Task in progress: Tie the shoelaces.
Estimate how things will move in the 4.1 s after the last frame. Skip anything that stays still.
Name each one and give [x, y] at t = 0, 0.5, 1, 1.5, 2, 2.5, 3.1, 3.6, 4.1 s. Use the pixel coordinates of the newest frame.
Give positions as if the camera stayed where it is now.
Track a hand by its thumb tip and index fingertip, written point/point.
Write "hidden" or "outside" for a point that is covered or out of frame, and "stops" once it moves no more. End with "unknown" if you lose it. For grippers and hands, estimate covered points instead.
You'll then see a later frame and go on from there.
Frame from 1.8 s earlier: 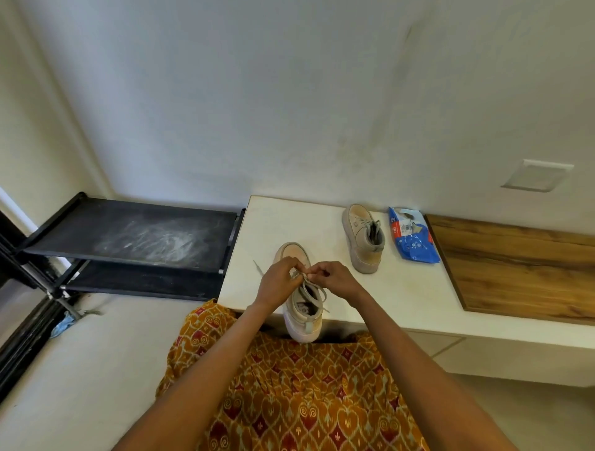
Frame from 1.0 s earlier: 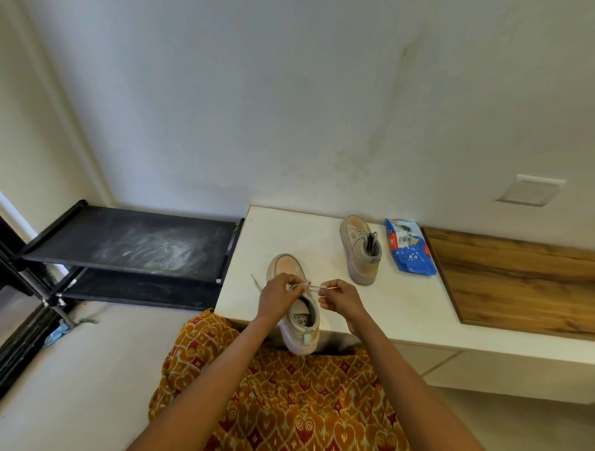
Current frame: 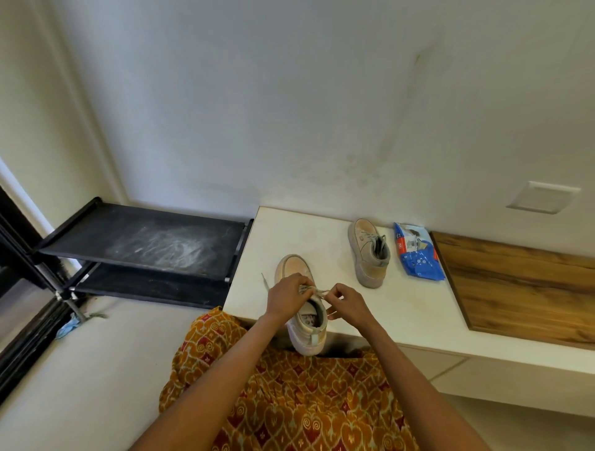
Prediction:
left hand: [314, 284]/[312, 282] [316, 288]/[313, 280] [283, 230]/[299, 247] [293, 247]/[299, 263] [310, 283]/[314, 276] [311, 285]/[308, 285] [304, 283]/[306, 287] [291, 288]/[300, 274] [301, 293]/[297, 293]
right hand: [324, 296]/[331, 301] [314, 293]/[311, 284] [315, 292]/[311, 288] [316, 291]/[312, 287] [314, 289]/[312, 291] [310, 288]/[314, 289] [312, 289]/[316, 292] [313, 291]/[315, 295] [314, 292]/[312, 291]

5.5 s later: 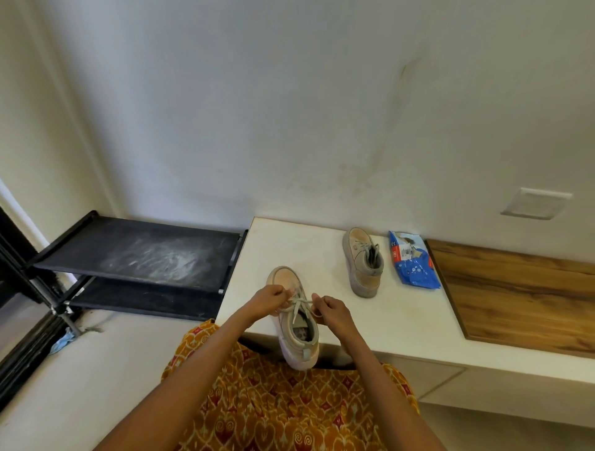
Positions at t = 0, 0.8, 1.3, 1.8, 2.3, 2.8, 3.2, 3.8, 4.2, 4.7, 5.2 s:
beige lace-up sneaker: [294, 317] [295, 320] [295, 319] [295, 319] [291, 312] [278, 271] [267, 242] stops
beige lace-up sneaker: [363, 262] [363, 262] [363, 262] [363, 262] [363, 262] [363, 262] [363, 262] [361, 260] [352, 265] [306, 310] [307, 317]
left hand: [292, 291]/[289, 302] [286, 292]/[290, 299] [290, 300]/[292, 302] [292, 302]/[289, 308] [266, 284]/[283, 301] [253, 269]/[258, 274] [250, 244]/[259, 247] [363, 250]/[345, 242] [357, 258]/[348, 258] [307, 305]/[304, 294] [301, 297]/[302, 294]
right hand: [312, 294]/[316, 313] [296, 296]/[298, 309] [306, 296]/[304, 299] [304, 306]/[310, 315] [317, 293]/[307, 306] [292, 276]/[285, 278] [266, 248]/[266, 247] [372, 250]/[373, 243] [365, 261]/[363, 251] [317, 304]/[321, 302] [334, 264]/[329, 270]

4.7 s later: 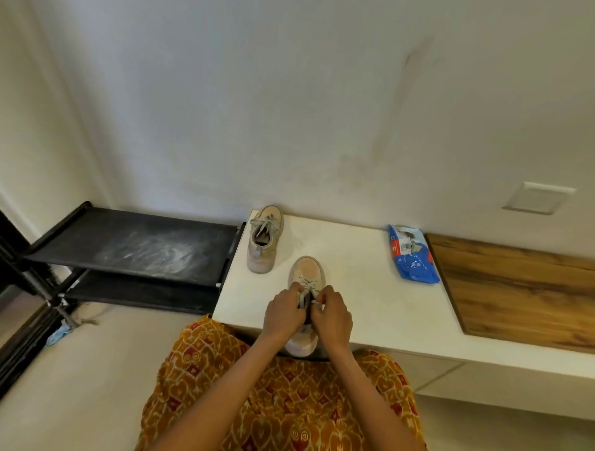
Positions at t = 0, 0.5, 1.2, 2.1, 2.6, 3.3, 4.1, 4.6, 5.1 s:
beige lace-up sneaker: [305, 306] [306, 313] [309, 321] [304, 317] [306, 312] [304, 309] [304, 308] [303, 309] [305, 313]
left hand: [306, 300]/[303, 289] [300, 293]/[301, 289] [318, 166]/[329, 188] [312, 225]/[322, 235] [322, 251]/[325, 256] [262, 250]/[264, 257] [283, 295]/[269, 302] [304, 295]/[304, 292] [298, 295]/[296, 296]
right hand: [316, 300]/[320, 297] [335, 260]/[330, 266] [355, 191]/[335, 204] [319, 213]/[322, 245] [325, 239]/[312, 250] [386, 258]/[372, 258] [344, 303]/[351, 310] [312, 299]/[313, 296] [328, 296]/[327, 295]

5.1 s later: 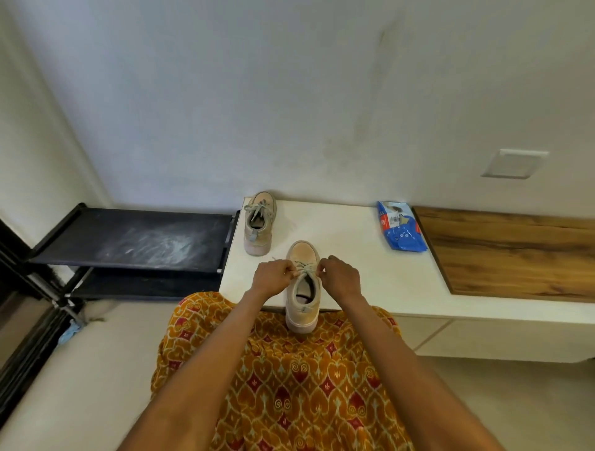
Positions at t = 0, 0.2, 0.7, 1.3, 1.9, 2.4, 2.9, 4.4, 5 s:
left hand: [295, 271]/[293, 273] [297, 273]/[298, 272] [295, 273]/[287, 283] [296, 252]/[291, 269] [302, 275]/[305, 273] [307, 263]/[307, 271] [301, 263]/[311, 251] [281, 275]/[302, 271] [306, 272]/[302, 276]
right hand: [323, 269]/[322, 269] [317, 270]/[323, 291] [306, 260]/[301, 268] [298, 263]/[303, 278] [314, 263]/[303, 264] [311, 266]/[309, 265] [314, 268]/[312, 270] [359, 273]/[349, 270] [310, 271]/[313, 272]

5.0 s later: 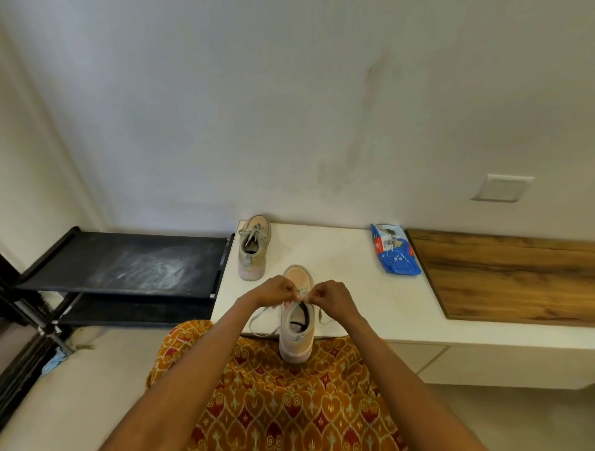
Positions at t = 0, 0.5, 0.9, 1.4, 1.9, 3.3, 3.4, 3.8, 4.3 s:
right hand: [304, 297]/[307, 298] [323, 270]/[319, 285] [330, 261]/[323, 263] [313, 300]/[317, 301] [331, 276]/[324, 286] [318, 276]/[311, 272] [318, 275]/[309, 272] [301, 296]/[298, 295] [309, 287]/[313, 295]

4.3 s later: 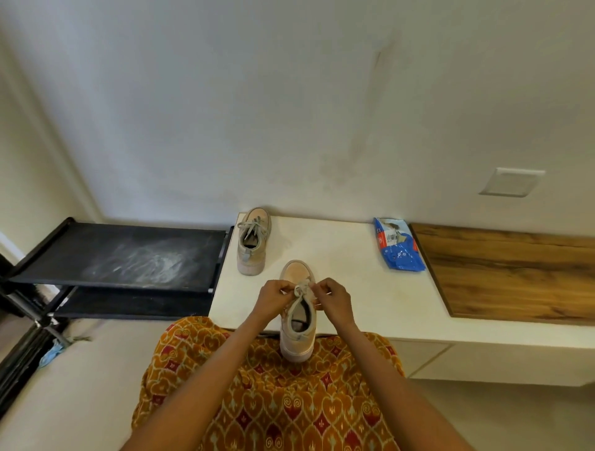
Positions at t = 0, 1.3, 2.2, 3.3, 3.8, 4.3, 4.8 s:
right hand: [311, 283]/[315, 292] [303, 290]/[303, 290] [308, 289]/[304, 296] [310, 288]/[321, 280] [297, 294]/[305, 293] [295, 318]/[306, 295] [311, 295]/[309, 304]

